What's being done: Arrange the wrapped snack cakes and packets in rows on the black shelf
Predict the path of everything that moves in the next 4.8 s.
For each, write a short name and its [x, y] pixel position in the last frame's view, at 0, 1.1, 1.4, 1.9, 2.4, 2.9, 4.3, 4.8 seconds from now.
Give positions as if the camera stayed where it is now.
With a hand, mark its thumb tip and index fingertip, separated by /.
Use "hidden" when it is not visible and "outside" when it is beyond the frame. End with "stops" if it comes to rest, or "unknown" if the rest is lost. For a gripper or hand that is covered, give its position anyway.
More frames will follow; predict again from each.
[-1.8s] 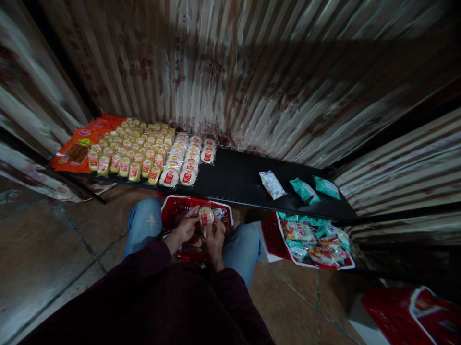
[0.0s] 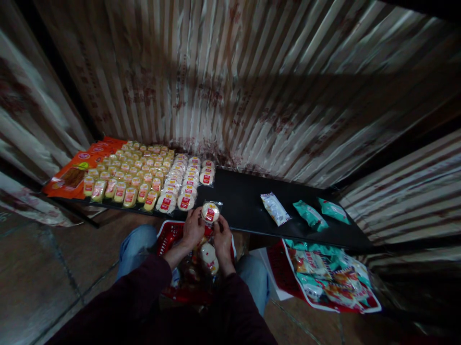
round white wrapped cake with red label: [210, 213] [210, 193] [209, 190] [208, 186] stops
left hand: [203, 223]/[205, 209] [207, 212]/[209, 198] [207, 212]/[208, 198] [207, 208]/[209, 195] [207, 208]/[208, 195] [207, 207]/[208, 195] [197, 265]/[202, 252] [197, 262]/[204, 258]
right hand: [217, 222]/[217, 215] [217, 202]/[217, 195] [216, 198]/[216, 192] [214, 194]/[213, 188] [213, 194]/[215, 186] [213, 196]/[214, 188] [205, 255]/[202, 247] [204, 259]/[205, 250]

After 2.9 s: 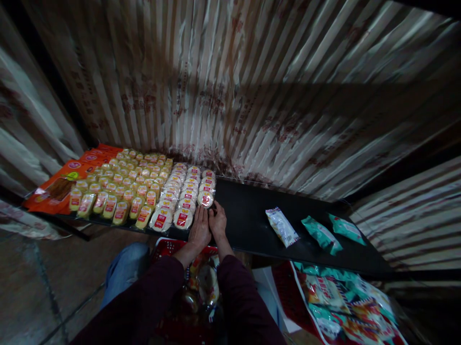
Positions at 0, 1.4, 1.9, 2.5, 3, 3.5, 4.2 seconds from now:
round white wrapped cake with red label: hidden hidden hidden [192, 279] [197, 272] [195, 277] [190, 281]
left hand: [206, 224]/[208, 210] [193, 292]/[200, 276] [193, 288]/[201, 283] [190, 273]/[191, 273] [194, 276]/[196, 265] [191, 277]/[194, 266] [188, 272]/[186, 272]
right hand: [212, 211]/[214, 201] [203, 281]/[199, 270] [202, 285]/[203, 273] [192, 288]/[193, 272] [200, 280]/[198, 271] unknown

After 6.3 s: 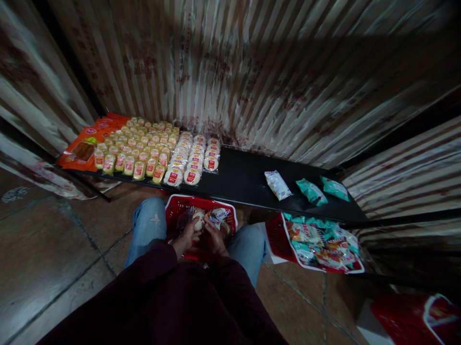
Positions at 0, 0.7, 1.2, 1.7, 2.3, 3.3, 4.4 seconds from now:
round white wrapped cake with red label: [198, 222] [199, 222] [203, 220] [209, 221] [209, 216] [214, 192] [214, 173]
right hand: [205, 225]/[205, 219] [203, 225]/[201, 222] [203, 225]/[200, 220] [214, 222]/[212, 219] [216, 221]/[218, 216] [222, 201]/[222, 196] [220, 180]/[220, 176]

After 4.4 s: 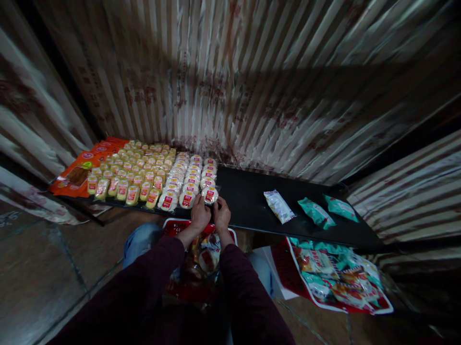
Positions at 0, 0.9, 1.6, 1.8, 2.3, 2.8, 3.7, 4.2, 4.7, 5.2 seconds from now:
left hand: [204, 207]/[205, 196] [207, 210]/[208, 195] [206, 210]/[208, 197] [206, 210]/[208, 197] [206, 220]/[212, 210] [200, 251]/[207, 241] [195, 266]/[200, 253] [195, 254]/[197, 251] [199, 247]/[198, 247] [202, 251]/[194, 241]
right hand: [217, 203]/[217, 198] [217, 200]/[217, 194] [215, 199]/[216, 193] [216, 200]/[216, 193] [215, 208]/[214, 202] [206, 246]/[203, 237] [205, 251]/[208, 245] unknown

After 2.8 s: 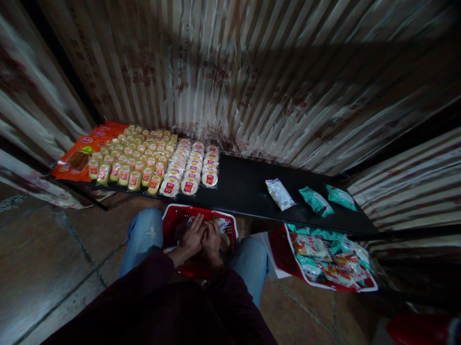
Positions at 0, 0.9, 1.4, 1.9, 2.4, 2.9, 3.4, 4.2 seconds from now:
round white wrapped cake with red label: hidden [202, 241] [201, 239] [202, 234] [203, 233] [205, 235] [203, 233] [200, 227]
left hand: [202, 235]/[208, 226] [196, 248]/[201, 236] [197, 237]/[198, 235] [200, 231]/[199, 231] [204, 235]/[196, 226] [199, 235]/[199, 233] unknown

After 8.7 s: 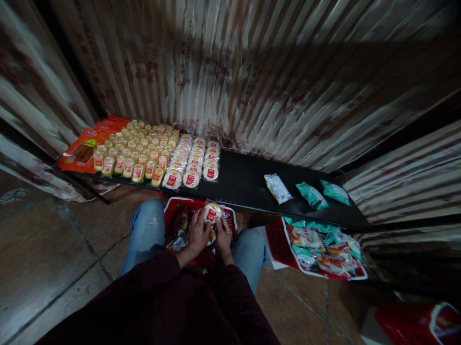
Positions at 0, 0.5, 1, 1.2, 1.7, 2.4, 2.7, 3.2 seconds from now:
round white wrapped cake with red label: [212, 213] [212, 206] [212, 196] [212, 194] [212, 185] [211, 181] stops
left hand: [206, 223]/[206, 209] [207, 215]/[206, 202] [207, 207]/[206, 195] [207, 205]/[206, 194] [207, 198]/[209, 185] [206, 197]/[211, 185] stops

